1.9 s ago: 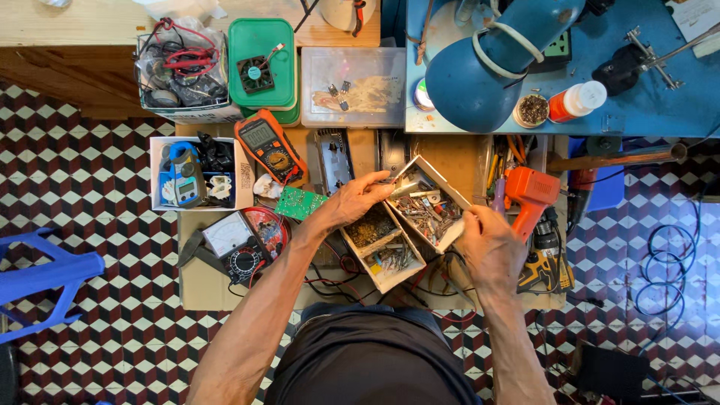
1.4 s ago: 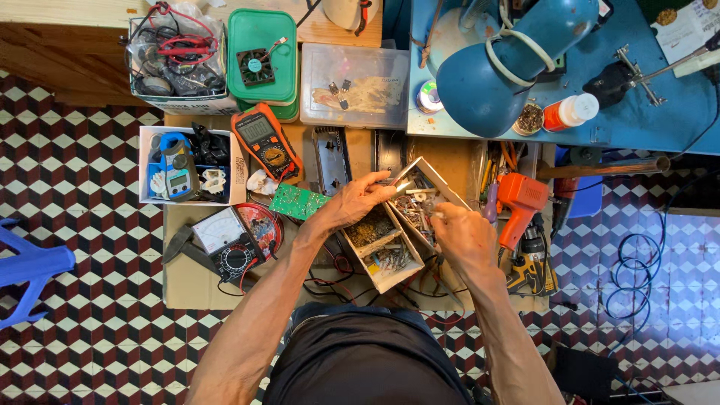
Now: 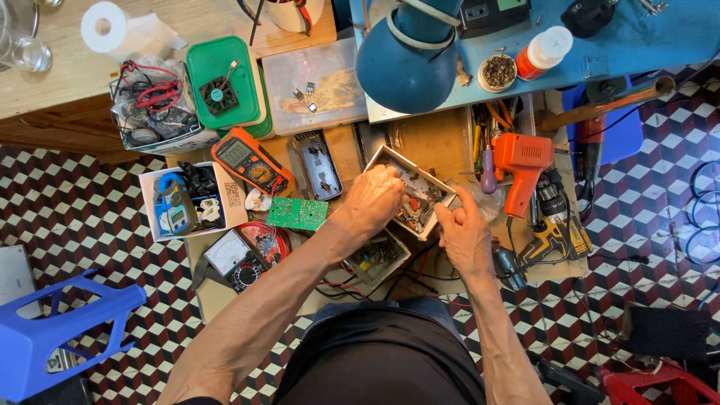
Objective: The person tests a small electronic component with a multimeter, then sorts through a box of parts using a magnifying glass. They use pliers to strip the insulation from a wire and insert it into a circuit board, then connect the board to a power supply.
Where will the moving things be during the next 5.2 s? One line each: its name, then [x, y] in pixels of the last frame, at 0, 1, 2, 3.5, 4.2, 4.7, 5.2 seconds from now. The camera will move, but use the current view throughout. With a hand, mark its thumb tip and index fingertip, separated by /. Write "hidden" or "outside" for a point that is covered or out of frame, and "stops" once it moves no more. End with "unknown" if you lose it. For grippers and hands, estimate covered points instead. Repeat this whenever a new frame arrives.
small bunch of blue and metal components: hidden hidden hidden hidden [406, 186] [393, 210] [371, 248]
left hand: [400, 191]/[393, 193] [390, 176]/[390, 164] [422, 220]/[432, 200] [396, 192]/[404, 183] [392, 184]/[398, 179] [376, 210]/[386, 204] [360, 244]/[371, 237]
right hand: [438, 208]/[448, 189] [439, 209]/[445, 191] [452, 199]/[446, 185] [449, 198]/[446, 183] [460, 199]/[465, 183] [419, 222]/[390, 216] [394, 255]/[385, 245]

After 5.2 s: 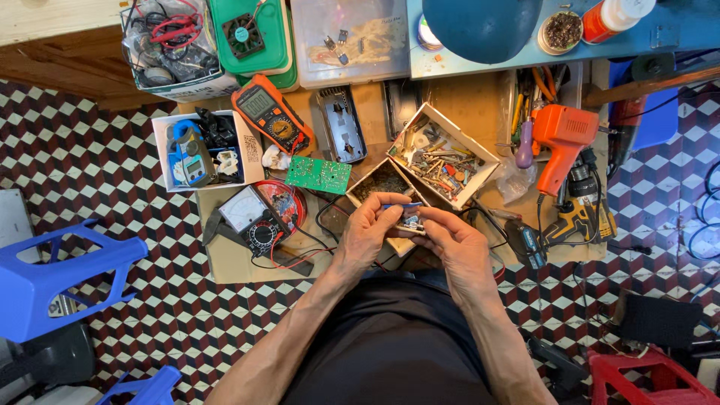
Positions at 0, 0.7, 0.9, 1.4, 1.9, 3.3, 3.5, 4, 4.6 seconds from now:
white cardboard parts box: [443, 155] [443, 155] [443, 155] [443, 155] [443, 155] [449, 151] [465, 139] [501, 149] [517, 155]
left hand: [396, 207]/[407, 202] [388, 215]/[402, 205] [389, 217]/[403, 205] [387, 230]/[403, 206] [378, 223]/[396, 202] [396, 130]/[406, 114] [409, 116]/[419, 102] [438, 122]/[449, 106] [432, 117]/[442, 104]
right hand: [431, 221]/[420, 211] [434, 227]/[426, 214] [431, 230]/[425, 217] [428, 233]/[420, 218] [440, 221]/[430, 206] [506, 154]/[532, 140] [499, 166]/[512, 140] [549, 174]/[573, 138] [568, 180]/[593, 146]

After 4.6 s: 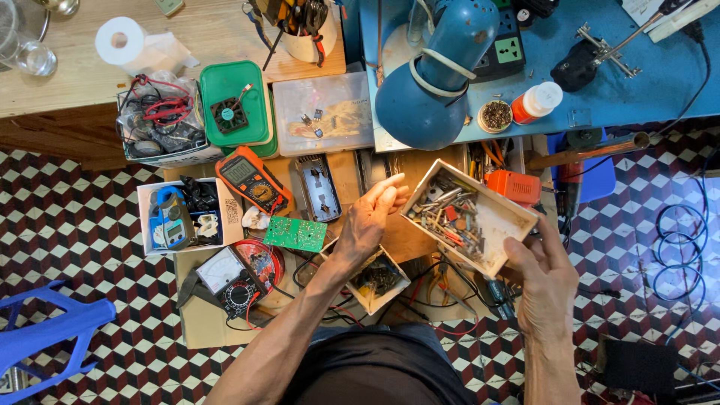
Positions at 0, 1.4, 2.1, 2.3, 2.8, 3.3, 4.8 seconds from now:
white cardboard parts box: [469, 217] [475, 247] [467, 252] [465, 255] [461, 258] [459, 260] [430, 300]
small teal component: hidden hidden [371, 255] [371, 263] [372, 276] hidden hidden
left hand: [391, 189]/[400, 176] [362, 255]/[369, 245] [364, 265]/[365, 251] [365, 272]/[373, 255] [370, 286]/[371, 270] [380, 284]/[382, 265] [352, 244]/[392, 237]
right hand: [507, 243]/[526, 212] [513, 276]/[529, 247] [506, 281]/[522, 254] [503, 285]/[519, 256] [499, 289]/[516, 258] [497, 291]/[515, 258] [426, 333]/[464, 295]

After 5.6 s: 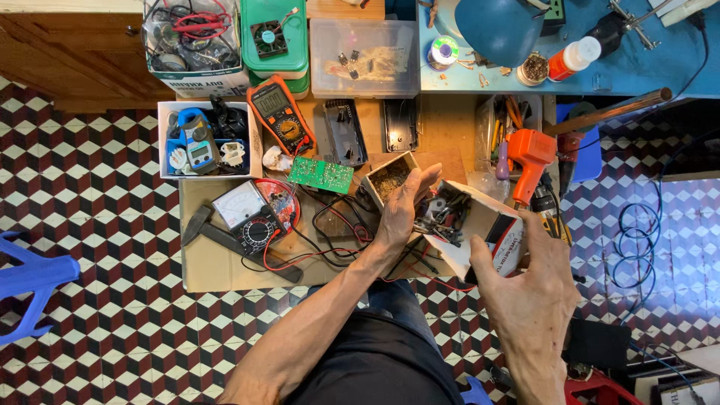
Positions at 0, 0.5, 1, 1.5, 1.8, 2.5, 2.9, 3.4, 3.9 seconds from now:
white cardboard parts box: [470, 228] [470, 237] [469, 238] [475, 235] [475, 233] [478, 234] [480, 233] [463, 208] [467, 207]
left hand: [410, 172]/[437, 168] [411, 180]/[435, 172] [402, 185]/[417, 173] [436, 233]/[441, 213] [432, 218]/[435, 212] [410, 217]/[416, 214] [408, 215]/[415, 209] [407, 202]/[403, 189] [401, 184]/[404, 178]
right hand: [474, 243]/[519, 213] [477, 246]/[527, 224] [474, 243]/[518, 226] [479, 238]/[522, 221] [485, 237]/[525, 222] [488, 241]/[528, 222] [500, 243]/[533, 228] [481, 223]/[520, 203] [491, 227]/[525, 212]

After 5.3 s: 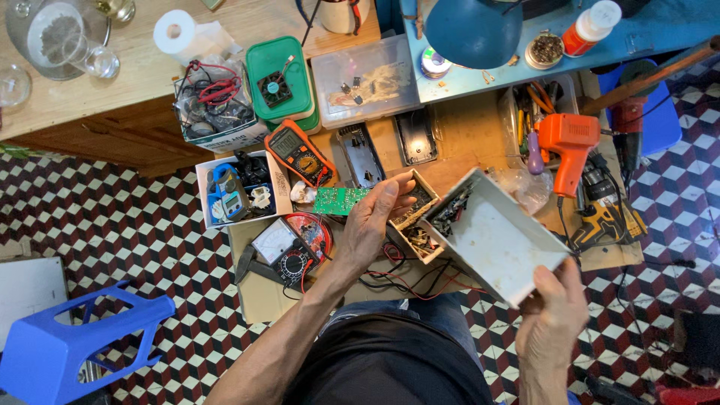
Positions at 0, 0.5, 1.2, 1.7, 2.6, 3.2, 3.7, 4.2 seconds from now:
white cardboard parts box: [495, 236] [466, 232] [461, 232] [463, 240] [471, 240] [495, 232] [485, 217] [442, 138]
left hand: [391, 184]/[411, 173] [409, 211]/[410, 191] [455, 246]/[462, 208] [460, 251]/[470, 230] [465, 233]/[472, 226] [448, 230]/[458, 213] [393, 202]/[408, 197] [393, 134]/[402, 136]
right hand: [538, 265]/[542, 236] [511, 258]/[529, 234] [498, 254]/[515, 227] [504, 263]/[519, 234] [507, 262]/[524, 235] [535, 262]/[550, 235] [545, 228]/[544, 195] [491, 125]/[476, 96]

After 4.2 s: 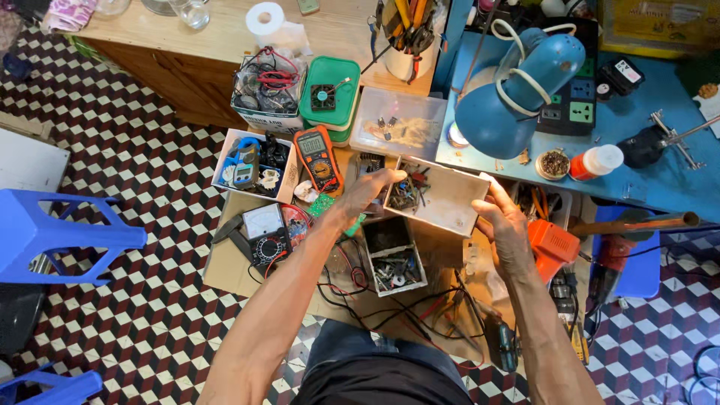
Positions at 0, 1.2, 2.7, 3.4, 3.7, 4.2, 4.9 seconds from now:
white cardboard parts box: [436, 196] [441, 180] [435, 177] [434, 183] [427, 182] stops
left hand: [398, 174]/[406, 180] [411, 156]/[417, 161] [419, 147]/[419, 158] [419, 149]/[420, 160] [411, 152]/[416, 167] stops
right hand: [478, 202]/[477, 174] [411, 191]/[436, 160] [417, 195]/[419, 202] [445, 173]/[433, 177] [452, 175]/[438, 177] [444, 180]/[436, 177] [443, 180]/[434, 175]

